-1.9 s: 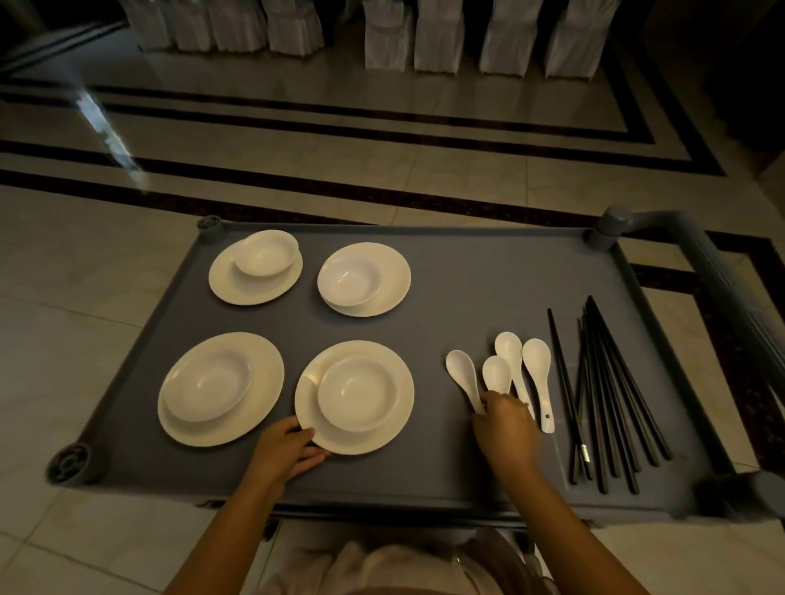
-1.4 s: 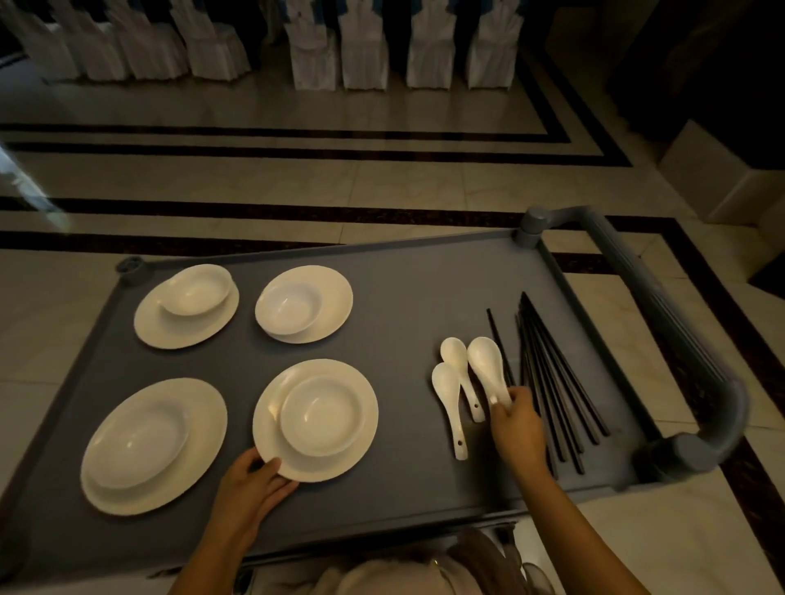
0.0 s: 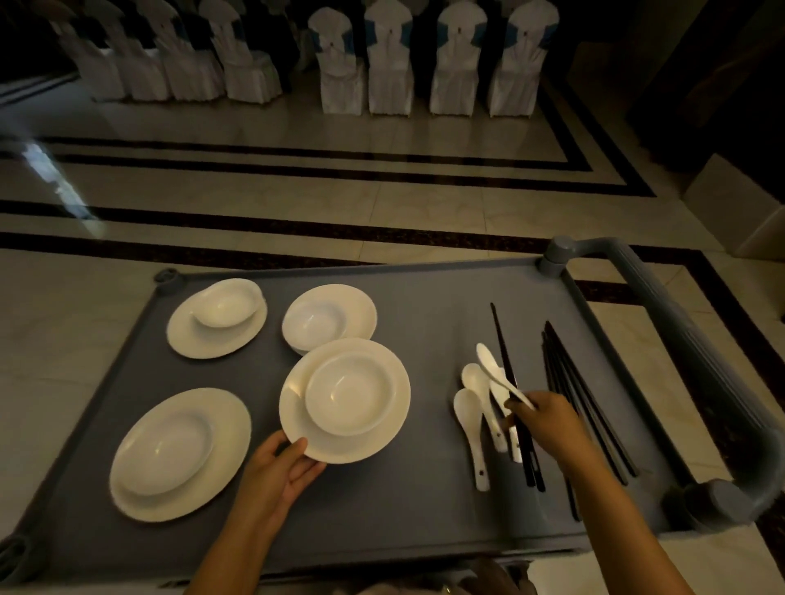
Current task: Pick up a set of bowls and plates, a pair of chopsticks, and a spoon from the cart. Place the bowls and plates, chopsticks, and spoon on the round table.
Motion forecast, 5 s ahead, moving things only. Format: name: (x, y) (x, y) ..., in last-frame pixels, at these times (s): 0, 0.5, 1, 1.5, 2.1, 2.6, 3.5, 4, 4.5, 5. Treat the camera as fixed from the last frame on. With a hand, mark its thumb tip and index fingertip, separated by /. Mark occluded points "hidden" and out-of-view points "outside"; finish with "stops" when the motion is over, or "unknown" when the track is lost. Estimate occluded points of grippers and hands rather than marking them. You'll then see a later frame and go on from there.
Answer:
white plate with bowl: (346, 400) (210, 404) outside hidden hidden hidden hidden hidden hidden hidden
white ceramic spoon: (499, 373) (326, 338) outside hidden hidden hidden hidden hidden hidden hidden
pair of black chopsticks: (515, 393) (332, 361) outside hidden hidden hidden hidden hidden hidden hidden
left hand: (304, 437)/(306, 424) (157, 461)/(149, 445) outside unknown
right hand: (506, 400)/(500, 414) (336, 363)/(324, 370) outside unknown

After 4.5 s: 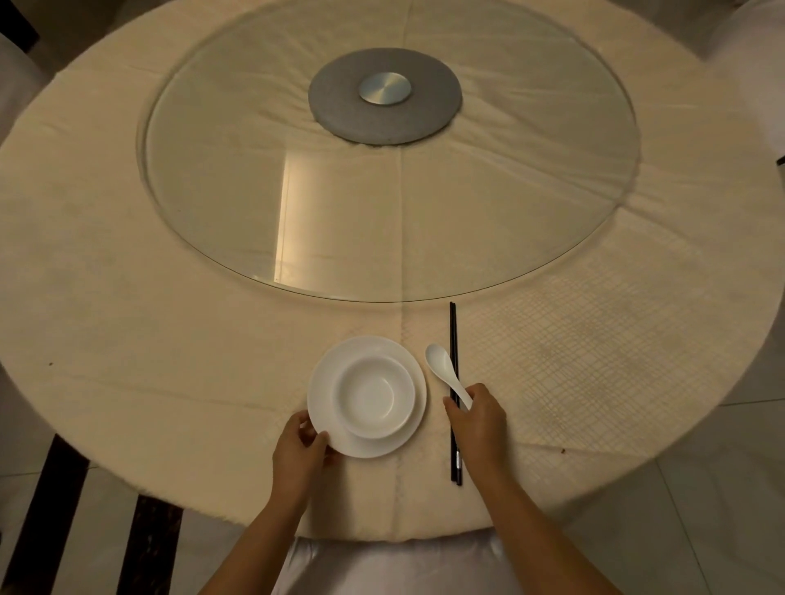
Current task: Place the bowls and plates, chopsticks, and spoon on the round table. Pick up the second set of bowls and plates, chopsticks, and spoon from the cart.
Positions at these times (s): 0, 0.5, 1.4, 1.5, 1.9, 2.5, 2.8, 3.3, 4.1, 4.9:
white plate with bowl: (368, 396) (369, 396) (369, 396) (369, 396) (375, 398) (381, 399) (384, 398) (384, 398) hidden hidden
white ceramic spoon: (446, 373) (432, 325) (395, 395) (395, 395) (395, 395) (395, 395) (395, 395) hidden hidden hidden
left hand: (322, 434)/(320, 414) (307, 405)/(302, 390) (308, 398)/(305, 391) (314, 412)/(314, 400) (321, 429)/(326, 400) (326, 432)/(326, 406) (305, 409)/(297, 386) (628, 380)/(633, 335) unknown
right hand: (448, 395)/(459, 403) (457, 348)/(447, 346) (446, 372)/(451, 380) (458, 390)/(466, 403) (454, 415)/(460, 422) (458, 414)/(463, 419) (482, 413)/(480, 418) (751, 438)/(762, 414) unknown

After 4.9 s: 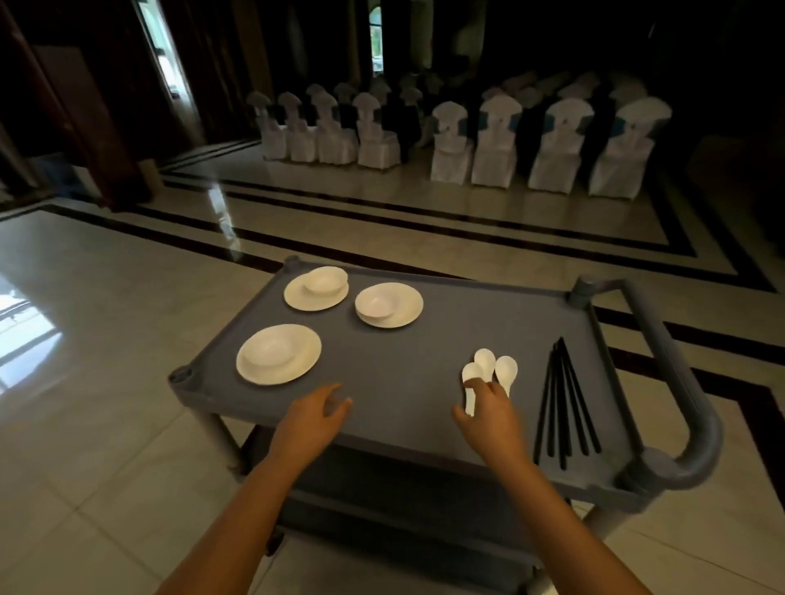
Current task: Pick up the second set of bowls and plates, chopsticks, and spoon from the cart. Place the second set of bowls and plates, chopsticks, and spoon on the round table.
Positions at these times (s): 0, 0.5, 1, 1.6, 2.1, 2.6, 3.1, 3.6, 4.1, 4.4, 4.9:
white plate with bowl: (388, 304) (388, 304) (387, 302) (390, 307) (420, 311) (431, 312) (420, 312) (335, 304) (34, 430) outside hidden
white ceramic spoon: (471, 382) (471, 382) (470, 384) (479, 374) (555, 387) (537, 388) (543, 356) (427, 281) (160, 330) outside outside
pair of black chopsticks: (547, 405) (547, 405) (547, 405) (547, 405) (547, 405) (537, 397) (536, 376) (432, 307) (179, 359) outside outside
left hand: (349, 395)/(340, 381) (377, 343)/(378, 348) (376, 331)/(380, 334) (381, 330)/(379, 331) (404, 333)/(403, 326) (413, 332)/(412, 325) (401, 332)/(396, 329) (305, 335)/(301, 331) (4, 508)/(8, 500) outside unknown
right hand: (456, 405)/(467, 382) (466, 388)/(475, 383) (460, 396)/(467, 391) (473, 387)/(481, 378) (539, 398)/(556, 398) (543, 397)/(549, 400) (537, 366)/(540, 374) (416, 297)/(416, 299) (162, 356)/(164, 360) outside outside

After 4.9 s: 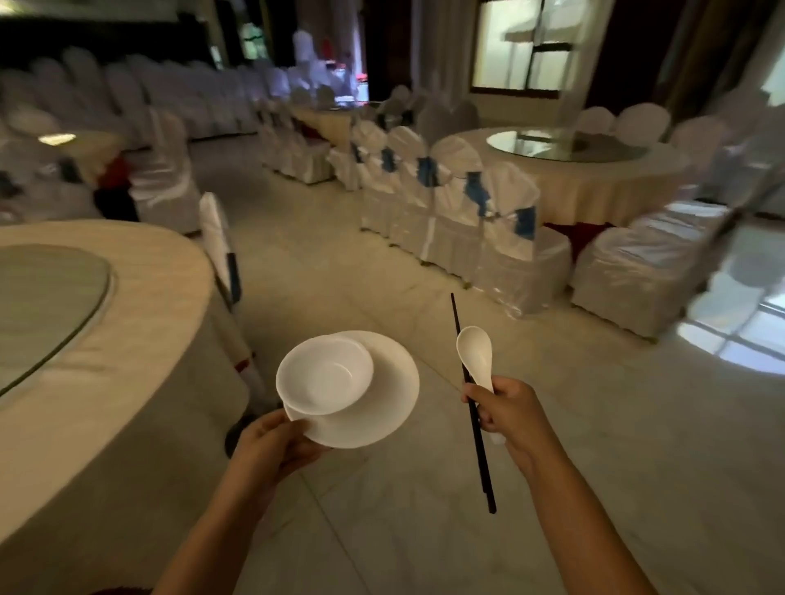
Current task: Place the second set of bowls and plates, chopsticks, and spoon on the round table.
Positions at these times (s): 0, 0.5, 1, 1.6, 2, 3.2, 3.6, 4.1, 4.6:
white plate with bowl: (348, 386) (308, 296) (261, 220) (202, 192) (151, 200) (166, 273) stops
white ceramic spoon: (477, 361) (391, 258) (324, 188) (241, 152) (163, 149) (155, 261) stops
pair of black chopsticks: (472, 405) (398, 283) (331, 204) (254, 164) (180, 161) (164, 251) stops
left hand: (305, 422)/(317, 412) (291, 317)/(296, 309) (252, 232)/(254, 230) (208, 201)/(202, 201) (164, 210)/(159, 209) (179, 277)/(172, 279) (178, 281)/(175, 284) (165, 279)/(161, 282) (167, 279)/(161, 278)
right hand: (467, 392)/(463, 401) (388, 275)/(391, 278) (324, 201)/(326, 203) (245, 163)/(249, 165) (171, 161)/(175, 161) (163, 254)/(166, 253) (162, 253)/(163, 252) (162, 256)/(165, 253) (168, 255)/(170, 248)

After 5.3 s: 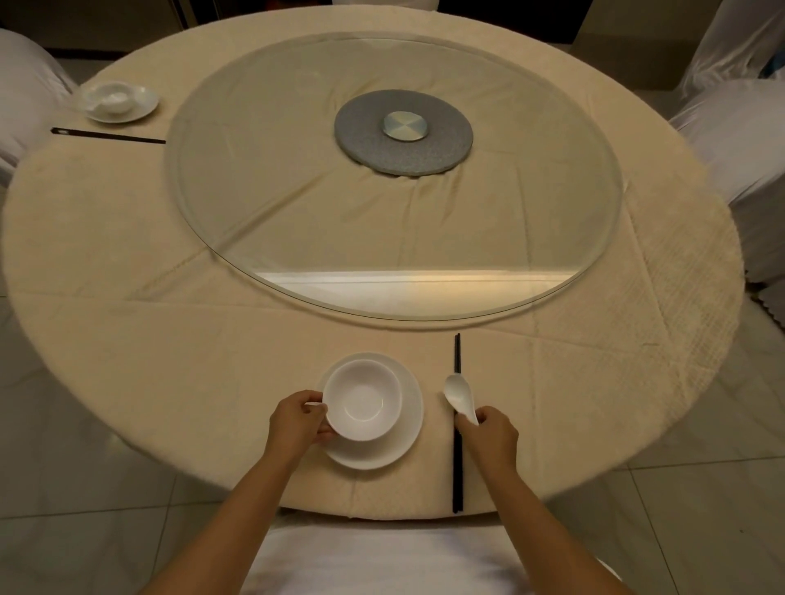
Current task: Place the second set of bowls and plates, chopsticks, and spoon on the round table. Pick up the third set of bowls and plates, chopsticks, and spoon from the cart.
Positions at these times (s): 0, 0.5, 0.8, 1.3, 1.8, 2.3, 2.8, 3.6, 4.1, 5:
white ceramic spoon: (461, 397) (385, 392) (383, 403) (390, 406) (390, 406) (390, 406) (390, 406) hidden hidden hidden
left hand: (318, 408)/(326, 398) (325, 405)/(333, 394) (331, 407)/(342, 397) (333, 410)/(345, 399) (333, 410)/(343, 399) (318, 405)/(320, 399) (218, 320)/(220, 314) unknown
right hand: (464, 414)/(467, 422) (408, 394)/(401, 392) (405, 400)/(413, 389) (462, 403)/(472, 401) (455, 422)/(461, 430) (461, 406)/(467, 414) (330, 279)/(337, 271) unknown

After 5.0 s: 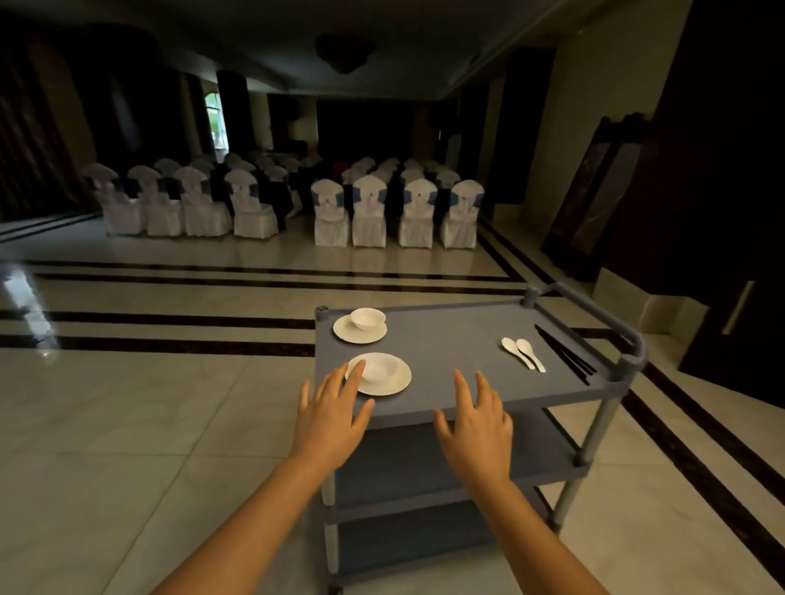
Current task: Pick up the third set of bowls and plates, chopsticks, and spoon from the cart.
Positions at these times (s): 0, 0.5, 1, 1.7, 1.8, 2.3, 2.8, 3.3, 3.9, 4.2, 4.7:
white plate with bowl: (379, 373) (379, 373) (379, 373) (409, 345) (419, 341) (474, 326) (482, 324) (488, 321) (467, 316) (431, 317) (306, 384)
white ceramic spoon: (515, 351) (515, 351) (515, 351) (515, 351) (515, 351) (512, 346) (511, 351) (552, 354) (520, 317) (464, 300) (331, 334)
pair of black chopsticks: (562, 356) (562, 356) (562, 356) (562, 356) (562, 356) (562, 356) (562, 356) (562, 348) (534, 320) (482, 303) (353, 334)
left hand: (368, 397)/(356, 358) (369, 352)/(352, 334) (351, 375)/(335, 367) (388, 355)/(383, 346) (401, 351)/(396, 342) (457, 336)/(449, 329) (466, 335)/(458, 327) (470, 332)/(463, 323) (454, 328)/(444, 321) (421, 334)/(406, 329) (314, 418)/(293, 417)
right hand: (436, 402)/(460, 365) (423, 351)/(432, 330) (409, 369)/(420, 358) (439, 349)/(435, 347) (452, 344)/(447, 342) (522, 348)/(524, 348) (522, 351)/(523, 347) (562, 357)/(566, 359) (529, 322)/(535, 325) (472, 303)/(477, 303) (350, 334)/(354, 338)

